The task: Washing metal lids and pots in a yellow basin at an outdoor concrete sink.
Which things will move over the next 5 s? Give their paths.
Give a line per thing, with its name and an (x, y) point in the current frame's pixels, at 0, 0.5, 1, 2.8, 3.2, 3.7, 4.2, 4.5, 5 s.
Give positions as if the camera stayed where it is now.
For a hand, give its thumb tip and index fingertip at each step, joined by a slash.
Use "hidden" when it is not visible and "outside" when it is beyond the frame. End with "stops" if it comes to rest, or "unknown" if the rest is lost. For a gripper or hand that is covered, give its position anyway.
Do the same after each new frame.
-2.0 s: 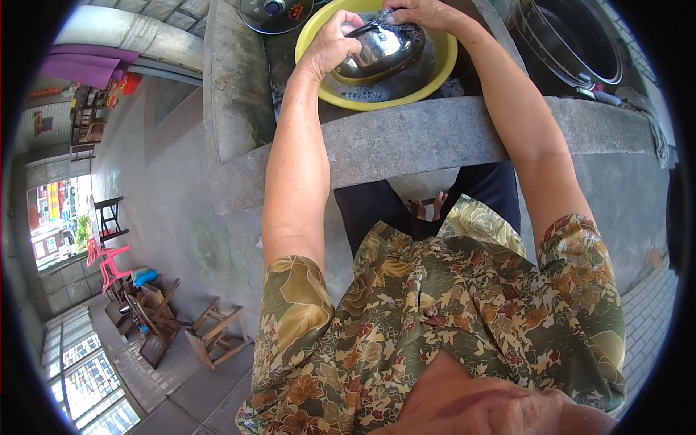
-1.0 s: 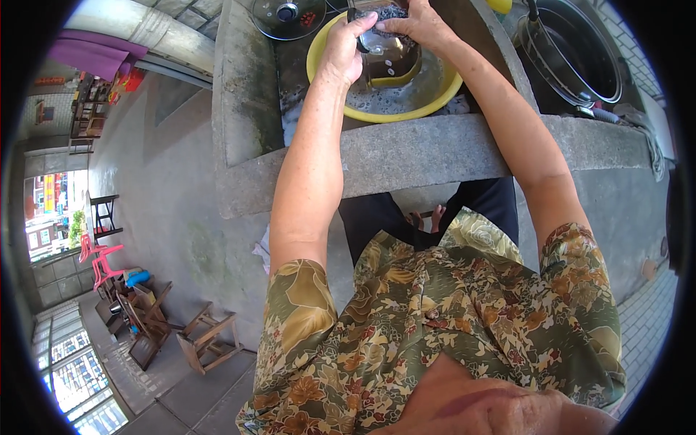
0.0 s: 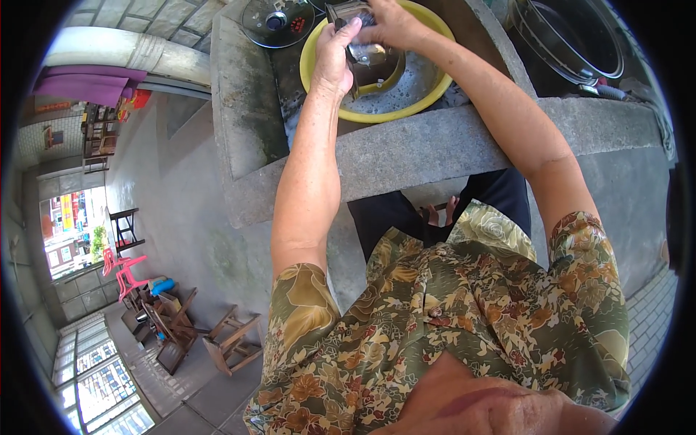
small stainless steel pot with black handles: (372, 54) (371, 61) (354, 63) (344, 50) (361, 57) (361, 50) (350, 30) (369, 45) (377, 53)
steel wool scrubber: (365, 20) (360, 42) (339, 39) (352, 32) (335, 38) (354, 24) outside (356, 15) (368, 10)
left hand: (354, 23)/(358, 18) (354, 25)/(360, 19) (341, 21)/(344, 12) (287, 19)/(303, 11) (321, 16)/(326, 11) (319, 12)/(327, 7) (325, 36)/(325, 15) (352, 47)/(355, 21) (364, 55)/(370, 28)
right hand: (361, 22)/outside (363, 26)/outside (345, 30)/outside (363, 44)/(354, 34) (352, 39)/(351, 33) (363, 3)/(362, 3) outside (359, 16)/(358, 11) (351, 19)/(348, 14)

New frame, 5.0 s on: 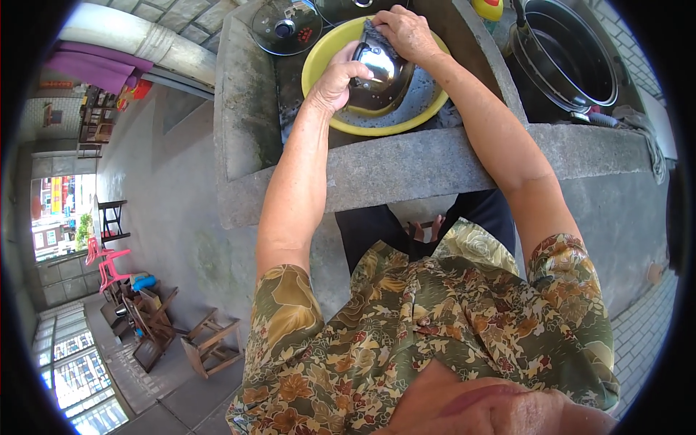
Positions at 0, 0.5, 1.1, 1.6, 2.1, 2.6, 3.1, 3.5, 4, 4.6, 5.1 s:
small stainless steel pot with black handles: (381, 70) (384, 81) (377, 90) (377, 83) (390, 84) (394, 82) (391, 85) (388, 67) (377, 75) (389, 60) (387, 64)
steel wool scrubber: (377, 26) (364, 34) (344, 48) (369, 8) (419, 5) (416, 6) (400, 33) (405, 2) (359, 27) (388, 27) (384, 30)
left hand: (368, 70)/(377, 44) (387, 82)/(392, 47) (390, 76)/(387, 57) (377, 74)/(379, 67) (397, 70)/(390, 59) (410, 66)/(401, 47) (406, 69)/(393, 59) (377, 50)/(379, 48) (361, 38)/(375, 35) (381, 79)/(382, 66) (376, 75)/(380, 56)
right hand: (360, 33)/(357, 29) (351, 43)/(355, 42) (346, 60)/(351, 51) (363, 13)/(370, 15) outside outside (390, 19)/(400, 18) outside/(403, 2) (356, 42)/(363, 32) (385, 30)/(386, 19) (378, 36)/(376, 28)

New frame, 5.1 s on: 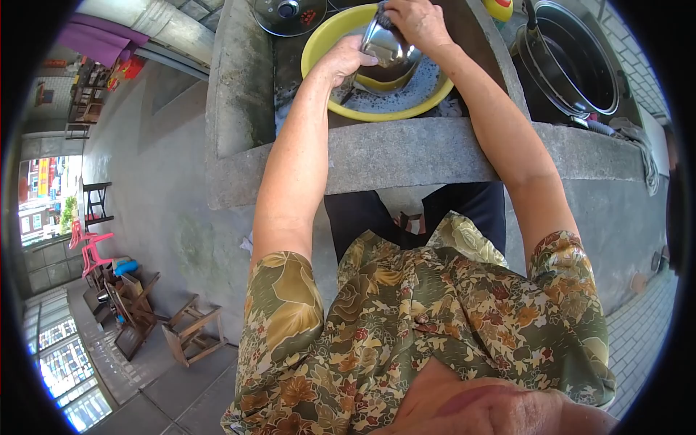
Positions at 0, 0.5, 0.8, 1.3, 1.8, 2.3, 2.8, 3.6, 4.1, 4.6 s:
small stainless steel pot with black handles: (386, 52) (376, 53) (384, 49) (391, 51) (392, 49) (383, 42) (385, 42) (382, 70) (396, 69) (393, 65)
steel wool scrubber: (387, 18) (373, 23) (387, 8) (399, 7) (396, 5) (385, 12) (386, 15) (395, 20) (397, 25) (384, 24)
left hand: (375, 62)/(380, 44) (369, 64)/(371, 47) (371, 61)/(376, 46) (375, 61)/(380, 40) (377, 61)/(380, 41) (361, 68)/(365, 56) (381, 66)/(380, 55) (372, 43)/(377, 46) (383, 56)/(388, 44) (383, 49)/(386, 44)
right hand: (380, 23)/(379, 16) (378, 35)/(367, 25) (383, 38)/(370, 28) (394, 35)/(379, 23) (387, 34)/(377, 24) (381, 38)/(366, 26) (400, 25)/(403, 22) (396, 24)/(393, 19) (387, 37)/(380, 28) (402, 22)/(403, 18)

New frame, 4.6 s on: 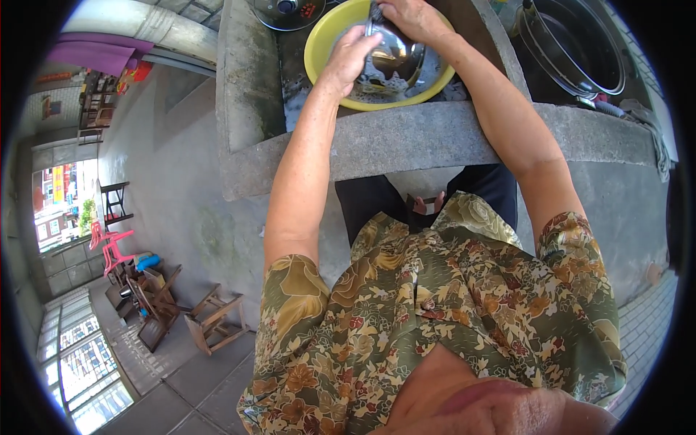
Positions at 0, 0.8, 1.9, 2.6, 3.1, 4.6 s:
small stainless steel pot with black handles: (387, 54) (365, 61) (379, 60) (354, 58) (351, 51) (350, 52)
steel wool scrubber: (377, 13) (360, 24) hidden (342, 24) (328, 33) (335, 38)
left hand: (375, 40)/(379, 34) (352, 68)/(361, 39) (341, 73)/(349, 43) (332, 32)/(345, 27) (300, 18)/(324, 9) (319, 10)/(341, 9)
right hand: (395, 10)/(396, 6) (357, 42)/(344, 26) (381, 19)/(376, 15) (368, 4)/outside (350, 58)/(334, 51) (351, 46)/(336, 32)

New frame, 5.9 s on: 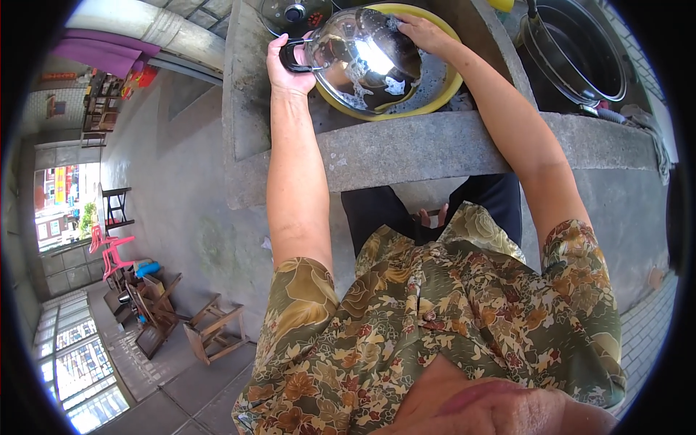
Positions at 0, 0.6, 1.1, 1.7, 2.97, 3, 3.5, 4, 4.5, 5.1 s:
small stainless steel pot with black handles: (363, 57) (343, 59) (339, 42) (349, 46) (351, 51) (354, 52) (336, 43) (347, 45) (348, 51) (367, 48)
steel wool scrubber: (396, 24) (353, 26) (361, 21) (330, 37) (332, 30) (336, 29) (341, 52) (340, 37) (349, 32) (370, 24)
left hand: (276, 35)/(311, 31) (247, 44)/(287, 29) (272, 31)/(295, 16) (303, 23)/(333, 15) (276, 34)/(330, 9) (280, 32)/(332, 8) (278, 19)/outside (287, 24)/(334, 9) (331, 24)/(344, 19) (342, 47)/(347, 44)
right hand: (388, 24)/(382, 15) (372, 34)/(359, 21) (360, 33)/(344, 18) (362, 27)/(348, 9) (347, 50)/(322, 35) (351, 53)/(324, 38) (355, 64)/(338, 56) (372, 30)/(362, 12) (367, 27)/(358, 9) (367, 44)/(352, 23)

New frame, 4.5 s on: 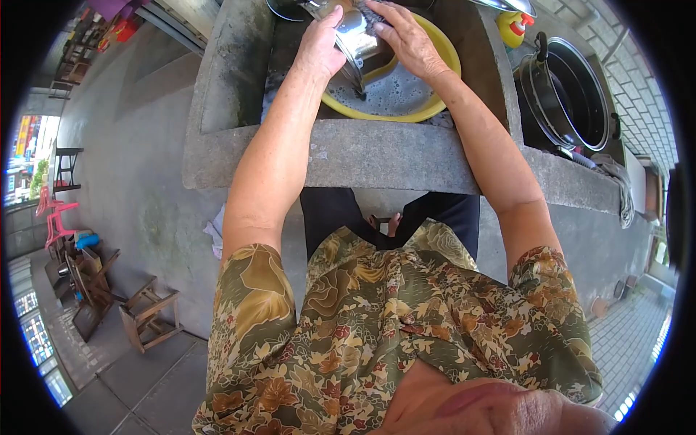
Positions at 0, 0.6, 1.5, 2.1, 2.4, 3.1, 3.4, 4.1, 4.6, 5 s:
small stainless steel pot with black handles: (363, 39) (382, 42) (388, 50) (381, 49) (382, 46) (384, 60) (395, 72) (401, 75) (402, 69) (385, 74)
steel wool scrubber: (373, 21) (397, 21) (394, 16) (381, 15) (388, 20) (403, 30) (402, 33) (399, 45) (409, 50) (380, 62)
left hand: (357, 7)/(372, 7) (358, 33)/(362, 32) (369, 51)/(375, 40) (374, 72)/(370, 69) (390, 63)/(387, 58) (358, 70)/(369, 56) (375, 72)/(388, 53) (383, 92)/(385, 64) (381, 74)/(382, 58) (367, 70)/(366, 53)
right hand: (395, 22)/(391, 2) (385, 38)/(379, 13) (378, 38)/(370, 15) (396, 31)/(393, 9) (404, 32)/(401, 14) (405, 36)/(405, 31) (411, 25)/(406, 22) (381, 77)/(370, 50) (413, 52)/(397, 31) (395, 75)/(383, 49)

